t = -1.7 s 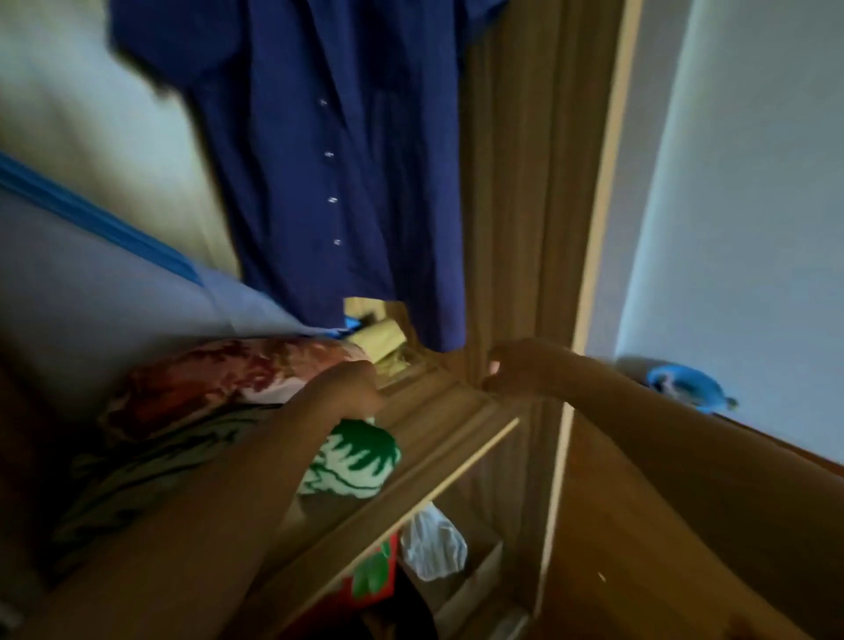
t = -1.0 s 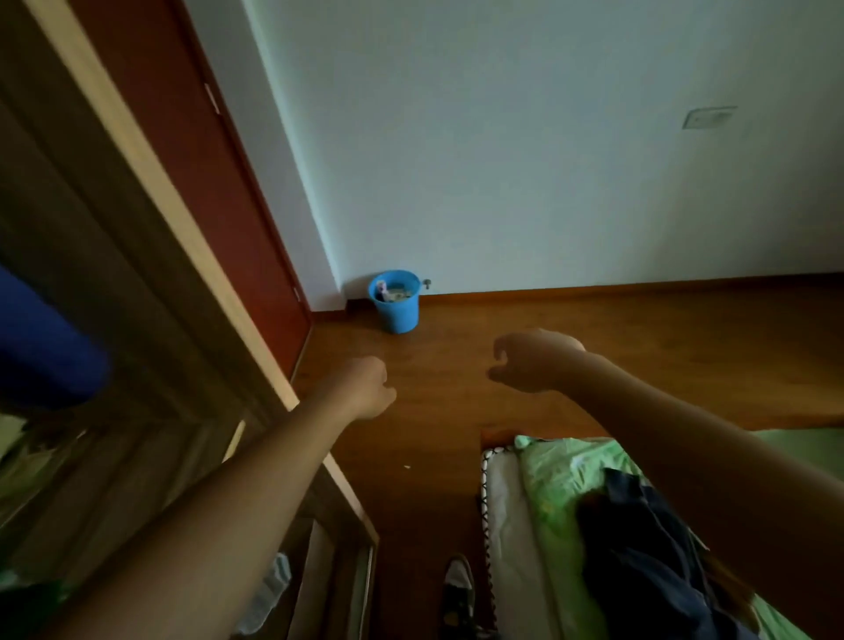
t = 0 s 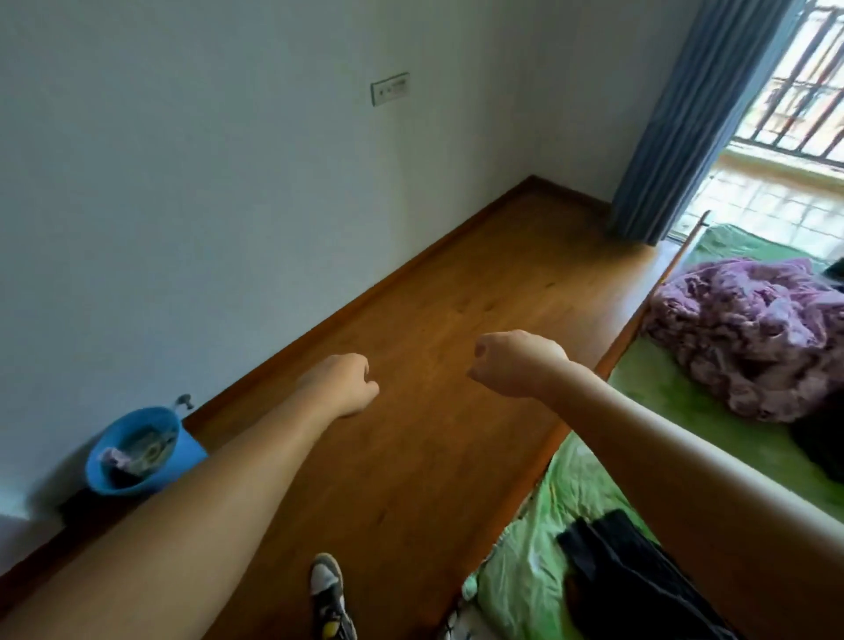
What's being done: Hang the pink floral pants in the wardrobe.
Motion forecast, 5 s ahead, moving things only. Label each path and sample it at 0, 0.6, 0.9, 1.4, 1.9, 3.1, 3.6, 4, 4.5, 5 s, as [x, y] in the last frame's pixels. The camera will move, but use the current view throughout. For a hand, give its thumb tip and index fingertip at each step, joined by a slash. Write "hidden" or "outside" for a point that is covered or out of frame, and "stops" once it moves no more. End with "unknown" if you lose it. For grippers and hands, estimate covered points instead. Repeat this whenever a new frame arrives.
pink floral pants: [752, 323] [752, 323] [752, 323] [752, 323] [752, 323] [801, 268] outside outside outside outside
left hand: [373, 376]/[364, 367] [370, 273]/[375, 263] [451, 255]/[454, 250] [608, 215]/[607, 213] [694, 211]/[695, 216] [690, 288]/[708, 287] [803, 183]/[804, 191] outside outside outside
right hand: [465, 363]/[475, 356] [440, 285]/[457, 290] [510, 279]/[526, 291] [666, 250]/[679, 264] [739, 281]/[752, 292] [810, 281]/[823, 273] outside outside outside outside

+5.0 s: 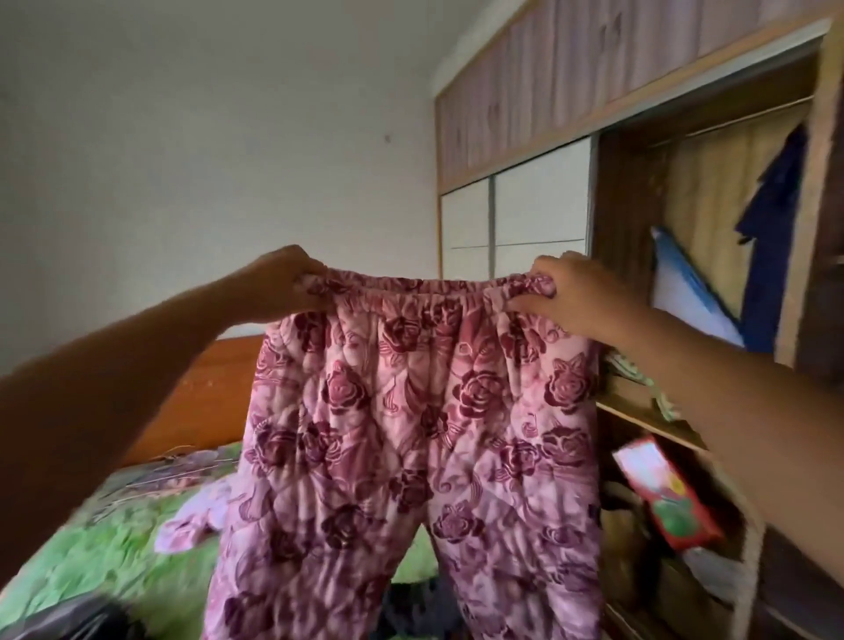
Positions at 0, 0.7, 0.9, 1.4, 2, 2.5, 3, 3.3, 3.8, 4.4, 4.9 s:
pink floral pants: [415, 455] outside outside [772, 380] [726, 348] [701, 305] [685, 264] [690, 253] [678, 284] [668, 329] [663, 306]
left hand: [339, 312]/[328, 289] [695, 338]/[684, 324] [716, 333]/[709, 325] [692, 315]/[681, 312] [656, 296]/[647, 296] [653, 261]/[645, 260] [665, 238]/[662, 234] [672, 213]/[668, 210] [670, 255]/[664, 263] [663, 328]/[668, 323] [662, 277]/[661, 275]
right hand: [503, 304]/[533, 290] outside outside [795, 318]/[810, 315] [739, 289]/[748, 285] [727, 261]/[729, 253] [743, 232]/[741, 232] [750, 204]/[751, 204] [735, 259]/[739, 265] [691, 325]/[698, 322] [701, 270]/[707, 267]

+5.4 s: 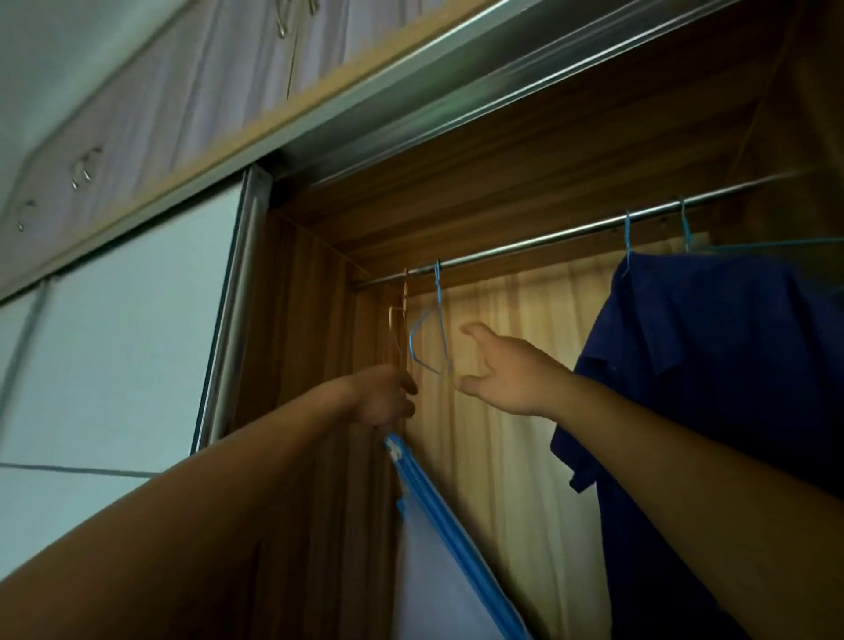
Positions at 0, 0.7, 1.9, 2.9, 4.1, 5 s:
blue wire hanger: [430, 337] [428, 318] [526, 287] [458, 534] [480, 624] [545, 604]
left hand: [404, 405]/[411, 393] [368, 415]/[372, 415] [462, 477]/[463, 462] [437, 479]/[429, 499] [483, 635]/[473, 598] outside/[396, 639]
right hand: [453, 381]/[459, 330] [468, 315]/[449, 287] [596, 242]/[587, 233] [601, 553]/[581, 541] outside/[541, 639] outside

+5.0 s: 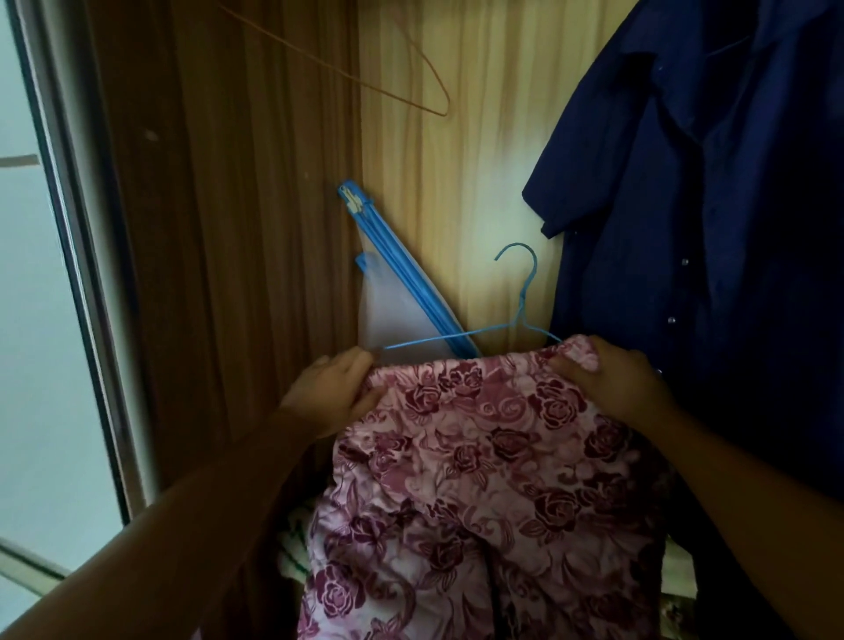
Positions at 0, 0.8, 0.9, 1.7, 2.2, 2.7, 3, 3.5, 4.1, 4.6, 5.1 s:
pink floral pants: [485, 495] [489, 435] [487, 422] [678, 162] [785, 46] [738, 97] [724, 114] [648, 221] [738, 276] [725, 271] [639, 320]
blue wire hanger: [512, 333] [499, 273] [496, 262] outside outside outside outside outside outside hidden hidden
left hand: [382, 385]/[373, 362] [456, 310]/[442, 299] [449, 284]/[439, 286] [508, 114]/[469, 77] [650, 5]/outside [666, 53]/[610, 17] [659, 57]/[608, 18] [501, 307]/[464, 306] [608, 350]/[601, 297] [527, 391]/[528, 365] [359, 508]/[346, 494]
right hand: [552, 359]/[569, 354] [553, 304]/[581, 289] [557, 291]/[586, 278] outside outside outside outside [707, 41]/outside [618, 410]/[618, 348] [606, 434]/[614, 438] [429, 485]/[421, 469]

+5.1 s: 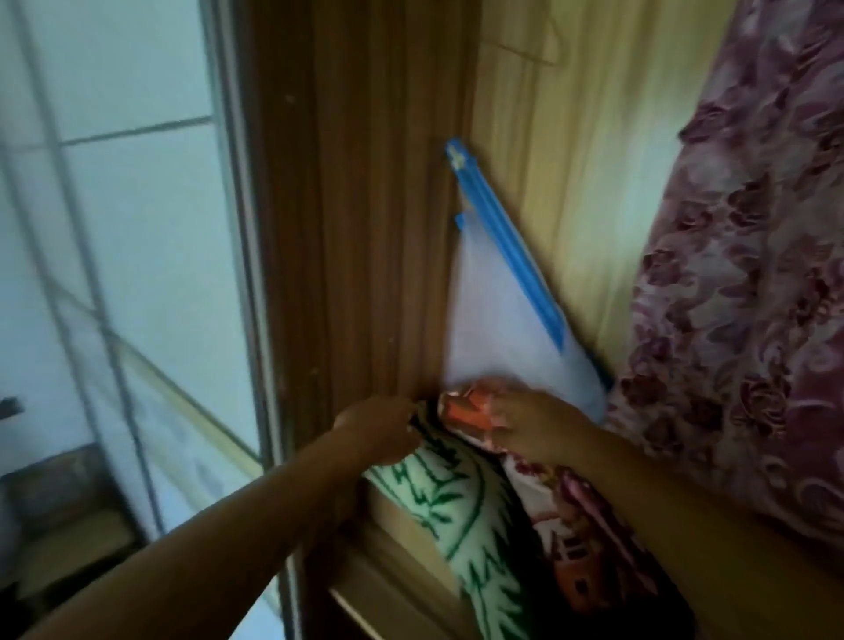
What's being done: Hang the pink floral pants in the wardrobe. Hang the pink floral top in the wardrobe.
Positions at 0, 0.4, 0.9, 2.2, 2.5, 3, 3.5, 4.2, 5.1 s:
left hand: [418, 431]/[411, 419] [119, 637]/[95, 626] outside unknown
right hand: [480, 426]/[477, 413] [224, 580]/[247, 553] outside unknown

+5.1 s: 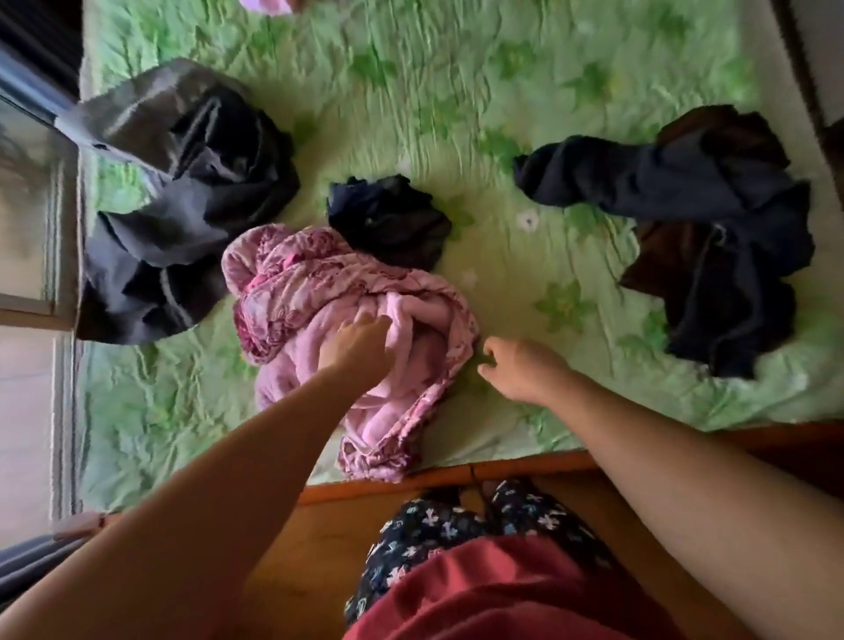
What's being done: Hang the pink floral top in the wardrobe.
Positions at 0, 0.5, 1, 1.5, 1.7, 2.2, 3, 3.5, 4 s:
pink floral top: [356, 337] [357, 337] [365, 338] [311, 335] [269, 309] [114, 252] hidden hidden hidden
left hand: [392, 346]/[391, 316] [369, 297]/[369, 266] [361, 274]/[348, 249] [178, 196]/[147, 89] outside unknown
right hand: [480, 364]/[490, 354] [454, 324]/[463, 289] [460, 298]/[467, 290] [415, 217]/[431, 141] [469, 93]/outside unknown

